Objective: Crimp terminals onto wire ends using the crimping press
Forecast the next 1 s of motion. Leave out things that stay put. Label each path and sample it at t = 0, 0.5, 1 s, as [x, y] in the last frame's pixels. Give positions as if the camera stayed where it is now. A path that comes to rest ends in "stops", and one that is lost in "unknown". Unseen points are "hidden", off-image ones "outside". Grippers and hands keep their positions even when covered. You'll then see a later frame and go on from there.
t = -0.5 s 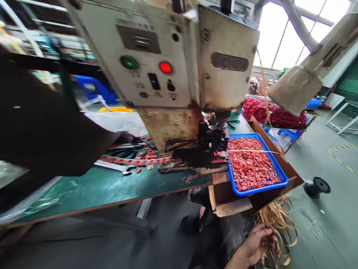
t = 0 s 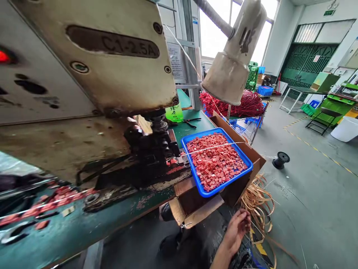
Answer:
red-handled scissors: hidden [220, 203] [208, 183]

